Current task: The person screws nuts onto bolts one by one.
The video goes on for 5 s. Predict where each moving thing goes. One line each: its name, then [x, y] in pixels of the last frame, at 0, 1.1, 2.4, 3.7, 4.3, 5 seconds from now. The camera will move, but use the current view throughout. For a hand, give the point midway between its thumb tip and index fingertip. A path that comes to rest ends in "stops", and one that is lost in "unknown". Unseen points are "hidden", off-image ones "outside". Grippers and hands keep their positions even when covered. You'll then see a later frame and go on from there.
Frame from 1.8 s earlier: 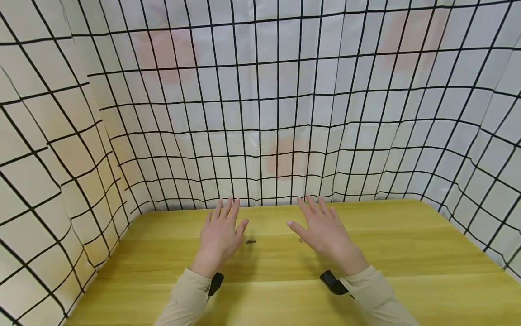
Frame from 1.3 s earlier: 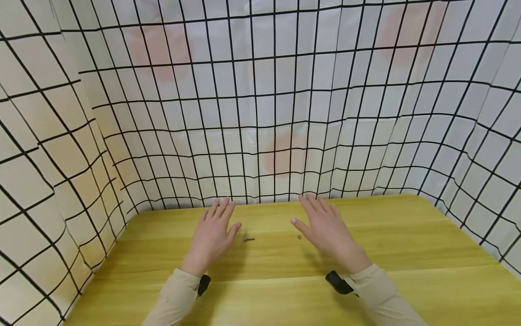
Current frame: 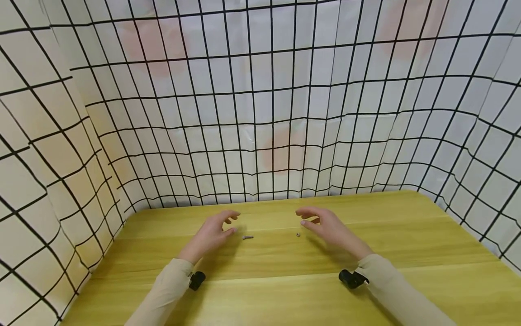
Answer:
small metal bolt: [248, 237] [248, 237] [248, 237] [249, 232] [249, 227] [250, 214]
left hand: [249, 221] [252, 233] [256, 235] [256, 231] [256, 223] [257, 212]
right hand: [308, 215] [305, 232] stops

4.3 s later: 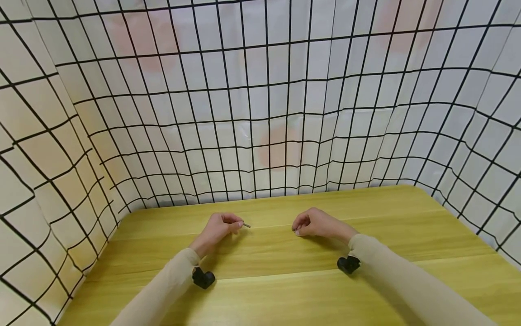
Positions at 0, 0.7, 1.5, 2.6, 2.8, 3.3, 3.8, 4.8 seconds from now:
small metal bolt: [246, 225] [247, 213] [244, 196] [242, 191] [243, 191] [244, 191] [243, 190] [244, 186]
small metal nut: [295, 230] [295, 230] [295, 230] [290, 222] [288, 216] [283, 204] [283, 194] [280, 185]
left hand: [254, 221] [254, 210] [252, 195] [250, 190] [250, 189] stops
right hand: [304, 230] [304, 230] [304, 230] [299, 221] [297, 214] [292, 203] [292, 194] [289, 185]

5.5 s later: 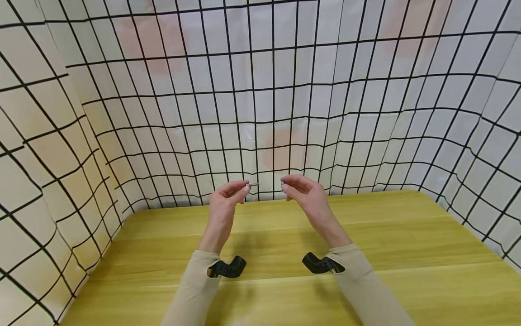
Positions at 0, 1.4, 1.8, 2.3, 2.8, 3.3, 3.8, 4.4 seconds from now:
small metal bolt: [252, 185] [263, 188] [263, 189] [261, 192] [262, 193] [264, 193] [262, 193] [260, 194]
small metal nut: [282, 184] [270, 187] [269, 190] [269, 192] [269, 194] [272, 193] [269, 194] [267, 195]
left hand: [259, 184] [268, 187] [269, 190] [268, 193] [269, 194] [271, 195] [268, 192] [267, 193]
right hand: [291, 183] [279, 187] [279, 189] [278, 194] [279, 194] [282, 194] [278, 193] [276, 196]

